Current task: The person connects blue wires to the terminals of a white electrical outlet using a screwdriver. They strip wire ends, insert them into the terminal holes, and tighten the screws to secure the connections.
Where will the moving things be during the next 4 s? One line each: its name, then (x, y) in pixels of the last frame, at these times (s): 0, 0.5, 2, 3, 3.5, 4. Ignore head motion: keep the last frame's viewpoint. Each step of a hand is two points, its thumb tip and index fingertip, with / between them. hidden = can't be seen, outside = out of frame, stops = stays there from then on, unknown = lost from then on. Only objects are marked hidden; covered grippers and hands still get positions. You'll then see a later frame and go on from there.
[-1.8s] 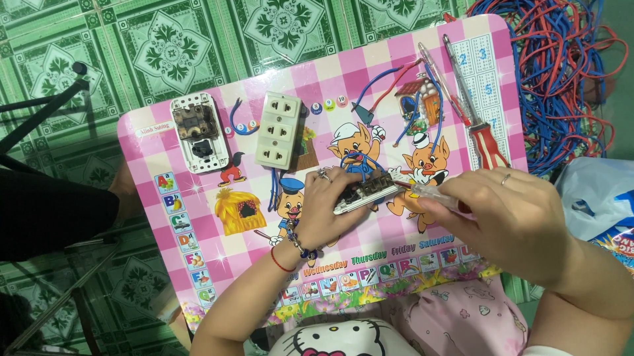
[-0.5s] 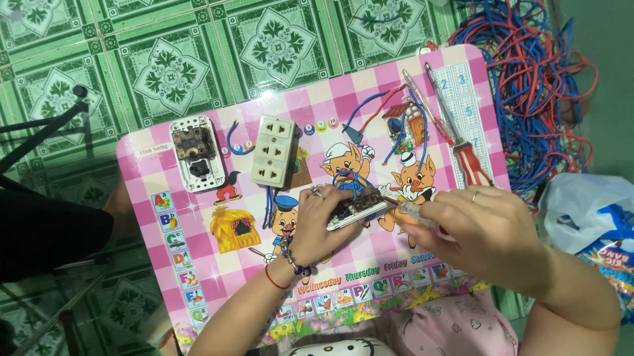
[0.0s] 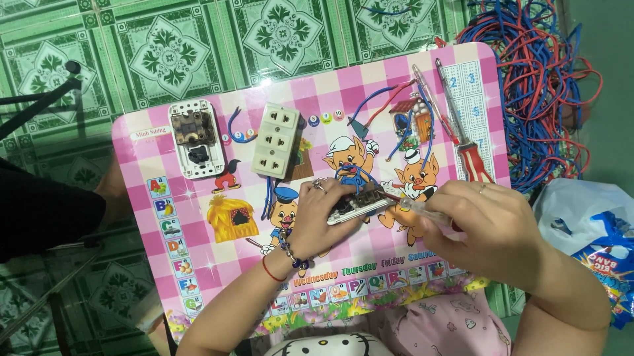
clear tester screwdriver with red shaft: (418, 208) (431, 205) (426, 202) (424, 209) (452, 190) hidden
right hand: (419, 214)/(430, 204) (438, 211)/(448, 204) (427, 204)/(441, 201) (424, 204)/(439, 198) (460, 201)/(477, 173) (397, 199)/(394, 184)

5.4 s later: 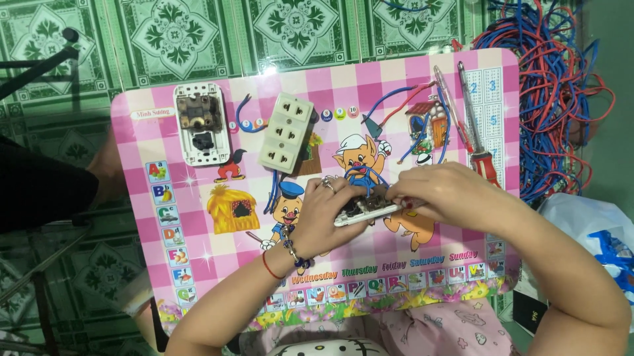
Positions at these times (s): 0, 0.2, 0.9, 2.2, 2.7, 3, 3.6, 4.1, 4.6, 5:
white electrical outlet with dark terminals: (367, 208) (368, 209) (376, 198) (373, 194) (363, 198) (361, 196) stops
short blue wire: hidden hidden hidden (374, 197) (337, 169) (347, 136) (347, 136) (351, 136) (360, 213) (347, 197)
left hand: (370, 219)/(367, 193) (370, 222)/(367, 194) (371, 217)/(372, 189) (374, 211)/(372, 206) (348, 184)/(342, 175) (364, 196)/(345, 171) (136, 240)/(205, 206) (341, 143)/(346, 142) (349, 219)/(348, 217) (338, 202)/(342, 202)
right hand: (409, 208)/(396, 197) (410, 201)/(402, 193) (420, 146)/(414, 131) (388, 211)/(386, 176) (378, 214)/(376, 177) (387, 217)/(390, 174) (390, 216)/(390, 206) (390, 211)/(391, 203) (390, 209)/(392, 206) (392, 211)/(390, 210)

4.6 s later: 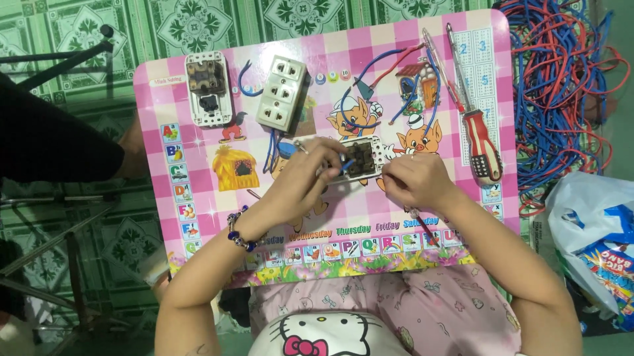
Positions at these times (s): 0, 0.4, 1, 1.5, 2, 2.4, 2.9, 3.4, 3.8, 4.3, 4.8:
white electrical outlet with dark terminals: (355, 160) (355, 160) (353, 163) (346, 155) stops
short blue wire: (347, 165) (337, 154) (332, 150) (328, 155) (344, 156) (343, 156) (341, 153) hidden hidden hidden hidden
left hand: (336, 170)/(336, 170) (328, 159)/(332, 159) (323, 150)/(323, 148) (321, 149)/(324, 147) (337, 158)/(337, 157) (335, 158)/(338, 158) (334, 156)/(339, 156) (340, 160)/(349, 153) (341, 162)/(348, 155) (343, 164)/(350, 158) (346, 163)/(352, 160)
right hand: (383, 173)/(385, 172) (383, 172)/(382, 173) (358, 177)/(361, 139) (366, 164)/(361, 145) (369, 161)/(361, 146) stops

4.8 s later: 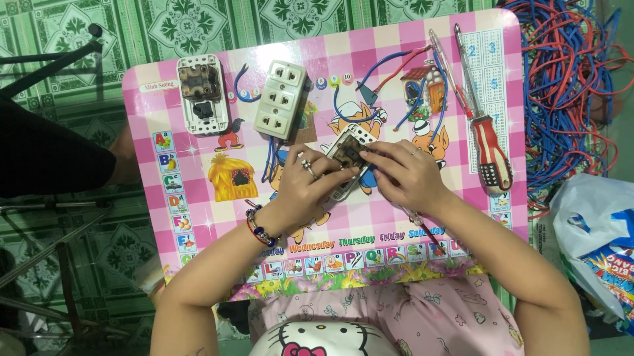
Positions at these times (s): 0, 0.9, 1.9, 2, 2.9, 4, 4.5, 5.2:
left hand: (350, 174)/(356, 170) (353, 172)/(353, 171) (350, 182)/(345, 154) (353, 182)/(348, 157) (354, 180)/(351, 165) (348, 173)/(341, 174) (354, 193)/(344, 141) (353, 191)/(343, 153)
right hand: (375, 168)/(362, 153) (375, 168)/(361, 153) (364, 186)/(363, 158) (354, 189)/(351, 167) (357, 171)/(355, 169) (357, 175)/(357, 171) (362, 171)/(357, 167) (366, 168)/(363, 167)

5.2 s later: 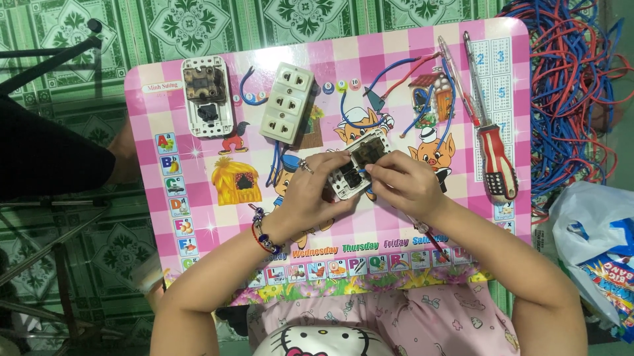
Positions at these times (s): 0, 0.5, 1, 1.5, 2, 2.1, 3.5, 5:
white electrical outlet with dark terminals: (359, 165) (357, 166) (357, 160) (357, 164) (355, 165) (354, 165) (351, 198) (351, 199)
short blue wire: (363, 171) (363, 173) (361, 176) (358, 175) (356, 175) (355, 176) (360, 189) (360, 190)
left hand: (358, 195)/(349, 157) (358, 195)/(347, 162) (358, 192)/(351, 165) (359, 202)/(352, 173) (358, 205)/(350, 177) (361, 206)/(348, 176) (370, 225)/(364, 174) (363, 218)/(369, 180)
right hand: (371, 172)/(369, 172) (368, 178)/(368, 175) (368, 170)/(366, 169) (368, 171)/(364, 168) (362, 172)/(360, 173) (361, 174)/(360, 175) (370, 179)/(361, 177) (463, 103)/(464, 97)

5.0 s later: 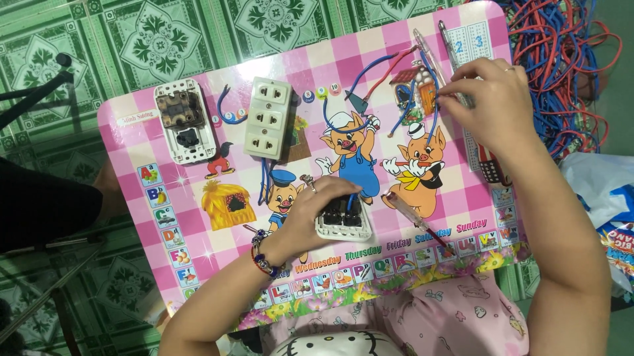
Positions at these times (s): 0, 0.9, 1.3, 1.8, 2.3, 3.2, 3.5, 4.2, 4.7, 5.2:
white electrical outlet with dark terminals: (343, 212) (345, 212) (346, 213) (346, 222) (342, 220) (349, 223) stops
clear tester screwdriver with red shaft: (416, 220) (416, 220) (416, 220) (416, 220) (416, 220) (416, 220) (416, 220) (401, 216) (395, 215) (428, 234)
left hand: (357, 229)/(358, 191) (353, 222)/(359, 191) (355, 224)/(361, 190) (362, 224)/(360, 193) (358, 216)/(347, 183) (362, 228)/(355, 190) stops
right hand: (445, 100)/(445, 94) (437, 107)/(439, 104) (432, 116)/(434, 112) (354, 214)/(352, 216) (346, 218)/(353, 220) (354, 225)/(359, 223) (358, 223)/(359, 221) (362, 225)/(363, 223) (401, 226)/(415, 215) (423, 250)/(449, 242)

